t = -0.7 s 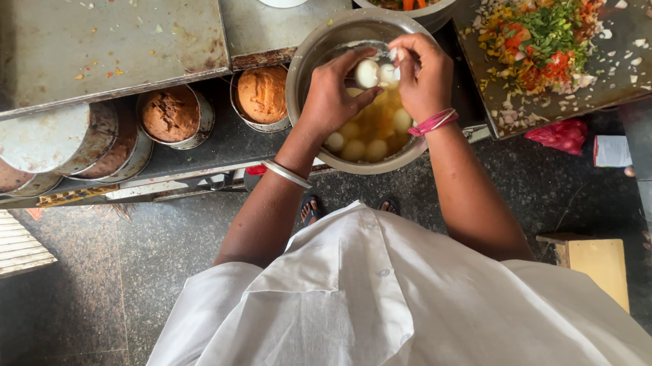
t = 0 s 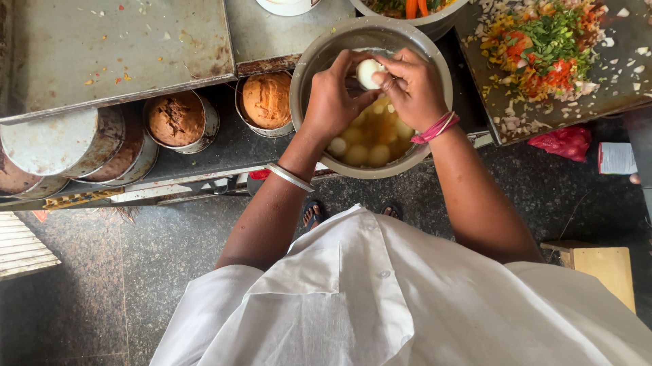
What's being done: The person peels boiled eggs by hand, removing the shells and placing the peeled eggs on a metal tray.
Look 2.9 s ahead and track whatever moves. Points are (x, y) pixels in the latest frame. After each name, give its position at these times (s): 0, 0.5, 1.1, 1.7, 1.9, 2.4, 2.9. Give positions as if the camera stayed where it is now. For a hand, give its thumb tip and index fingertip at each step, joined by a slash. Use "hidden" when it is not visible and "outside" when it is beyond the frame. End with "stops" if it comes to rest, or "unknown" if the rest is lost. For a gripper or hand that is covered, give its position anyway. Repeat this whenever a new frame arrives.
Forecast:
white boiled egg: (370, 73) (373, 75) (377, 76) (399, 74) (401, 89) stops
left hand: (379, 94)/(368, 54) (374, 98)/(375, 49) (381, 94)/(369, 63) (364, 106)/(368, 87) (351, 135)/(355, 122) (364, 118)/(352, 101) (354, 120)/(359, 114)
right hand: (371, 77)/(374, 59) (377, 64)/(377, 54) (387, 63)/(378, 58) (396, 119)/(387, 90) (399, 136)/(394, 122) (388, 142)/(387, 132) (393, 133)/(394, 125)

